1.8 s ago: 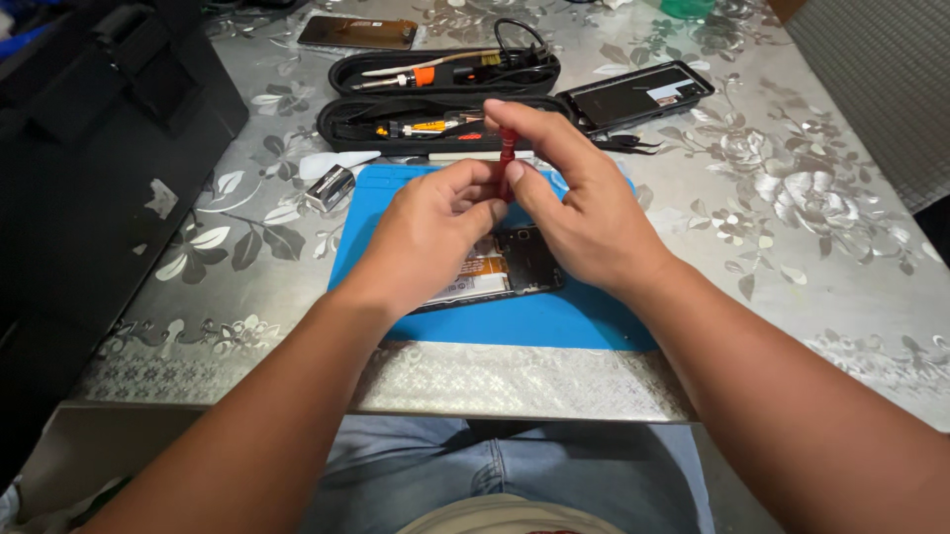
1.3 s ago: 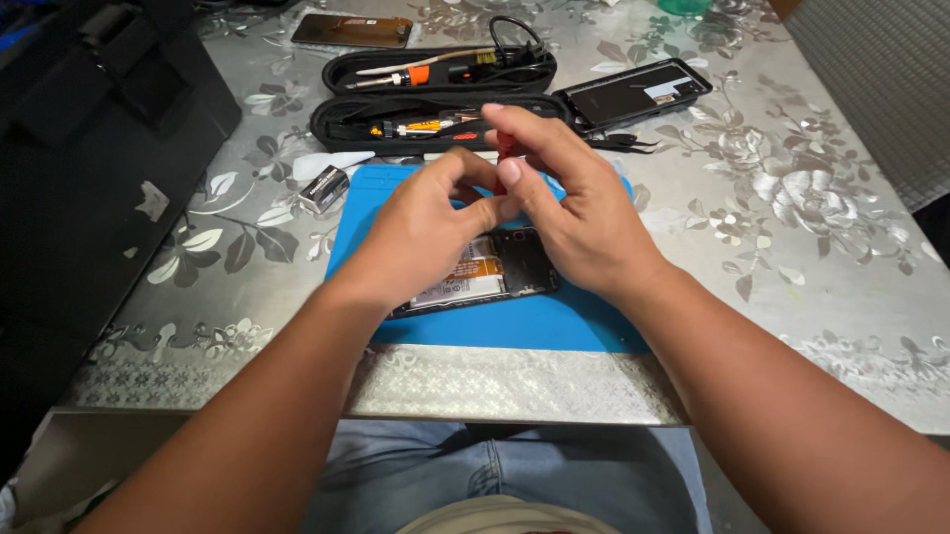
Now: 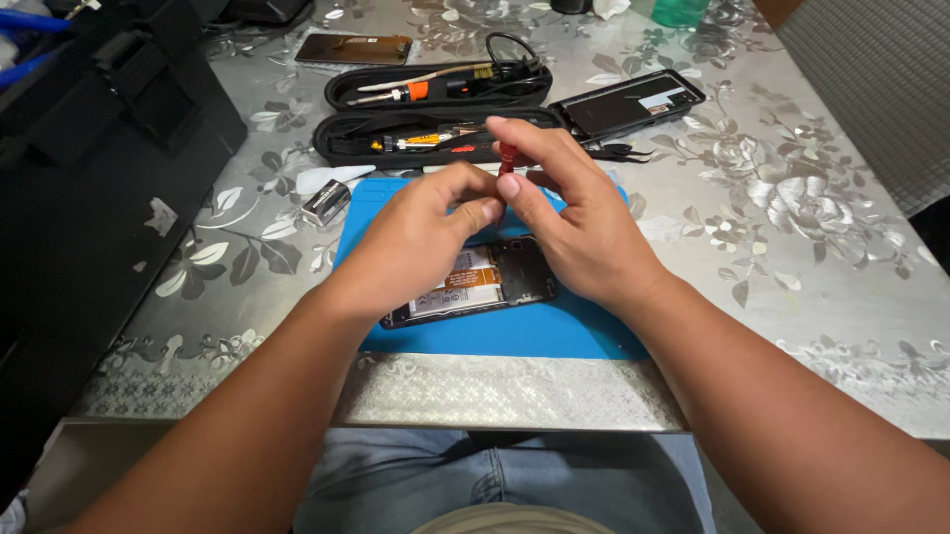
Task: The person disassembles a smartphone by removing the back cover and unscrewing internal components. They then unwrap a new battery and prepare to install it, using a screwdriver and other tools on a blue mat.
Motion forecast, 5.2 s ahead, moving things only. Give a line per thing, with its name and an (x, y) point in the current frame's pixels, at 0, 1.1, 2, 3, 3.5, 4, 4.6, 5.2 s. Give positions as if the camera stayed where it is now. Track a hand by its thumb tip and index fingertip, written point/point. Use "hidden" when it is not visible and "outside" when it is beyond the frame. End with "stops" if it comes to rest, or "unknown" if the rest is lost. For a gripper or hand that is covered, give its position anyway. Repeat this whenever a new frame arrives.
red precision screwdriver: (506, 165) (529, 165) (574, 155) (541, 183) (529, 193) (529, 196) (531, 198) (554, 157)
left hand: (495, 208)/(501, 201) (487, 241)/(491, 188) (419, 181)/(406, 146) (506, 311)/(503, 239) (492, 315)/(484, 229) (510, 321)/(497, 236) (500, 326)/(482, 232) (494, 310)/(470, 234)
right hand: (505, 185)/(493, 123) (538, 156)/(551, 92) (591, 130)/(614, 99) (541, 184)/(559, 183) (541, 216)/(537, 198) (537, 215)/(534, 199) (549, 204)/(550, 188) (576, 179)/(567, 162)

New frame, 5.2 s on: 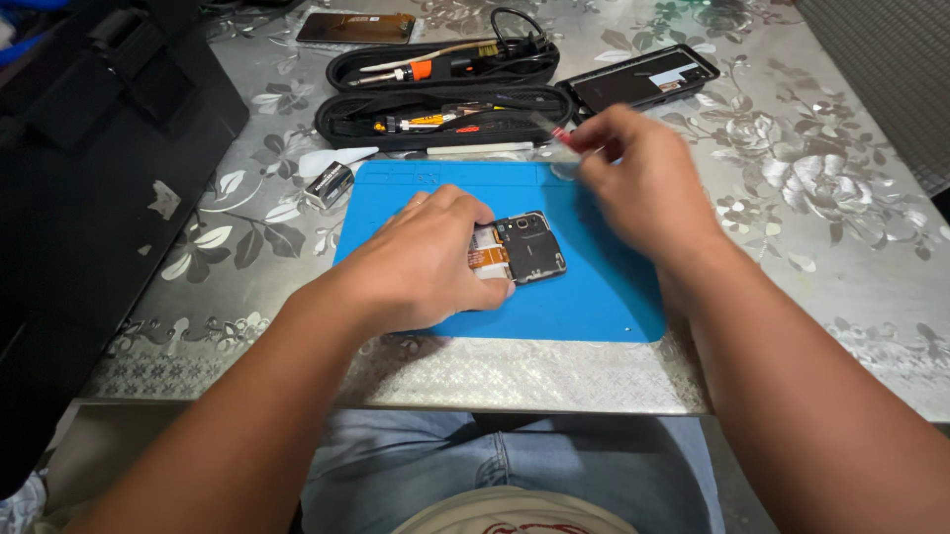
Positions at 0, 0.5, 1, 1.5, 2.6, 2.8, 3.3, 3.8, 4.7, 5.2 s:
opened smartphone with exposed battery: (488, 255) (490, 237) (475, 235) (477, 215) (483, 223) (482, 224) (484, 227) (492, 233) (492, 236) (478, 263)
red precision screwdriver: (566, 139) (569, 166) hidden hidden hidden hidden hidden hidden hidden (590, 146)
left hand: (504, 296)/(479, 219) (514, 274)/(474, 201) (513, 226)/(478, 172) (468, 176)/(499, 181) (452, 146)/(514, 191) (451, 145)/(513, 192) (453, 147)/(513, 197) (470, 154)/(517, 214) (486, 165)/(523, 200) (488, 234)/(508, 225)
right hand: (587, 162)/(579, 144) (590, 178)/(578, 164) (567, 164)/(559, 150) (518, 183)/(523, 164) (518, 198)/(523, 141) (516, 199)/(523, 143) (514, 201)/(521, 148) (509, 194)/(522, 142) (527, 179)/(535, 143) (641, 155)/(637, 148)

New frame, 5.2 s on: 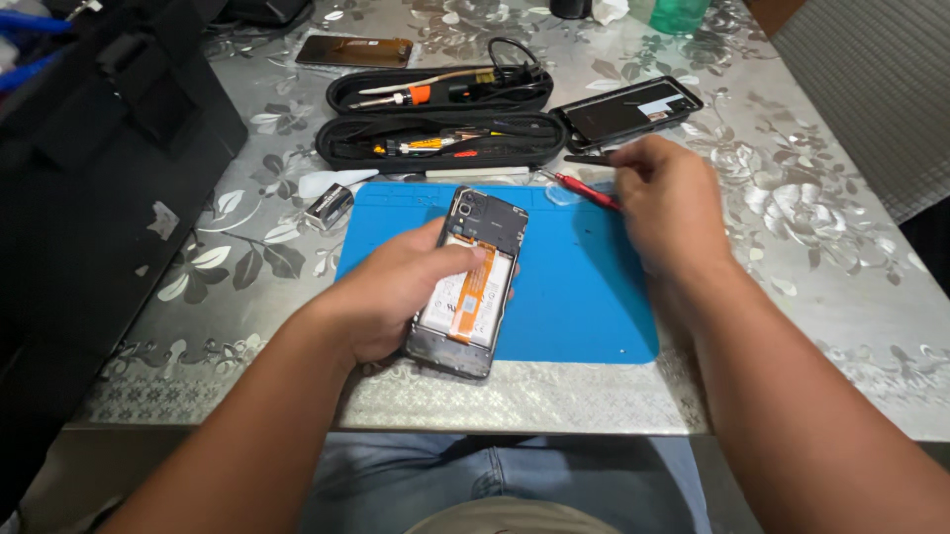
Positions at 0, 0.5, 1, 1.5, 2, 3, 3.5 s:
opened smartphone with exposed battery: (468, 282) (469, 282) (466, 276) (458, 257) (460, 262) (443, 270) (446, 272)
pale plastic opening pick: hidden (626, 150) (574, 187) (512, 231) (523, 212) (508, 199) (506, 198)
left hand: (478, 255)/(498, 246) (478, 254)/(495, 249) (475, 248)/(490, 237) (457, 222)/(469, 213) (464, 228)/(476, 212) (446, 220)/(467, 221) (448, 223)/(474, 223)
right hand: (625, 177)/(620, 170) (619, 163)/(618, 143) (611, 144)/(609, 135) (526, 223)/(526, 218) (534, 205)/(530, 201) (516, 194)/(516, 182) (517, 191)/(515, 178)

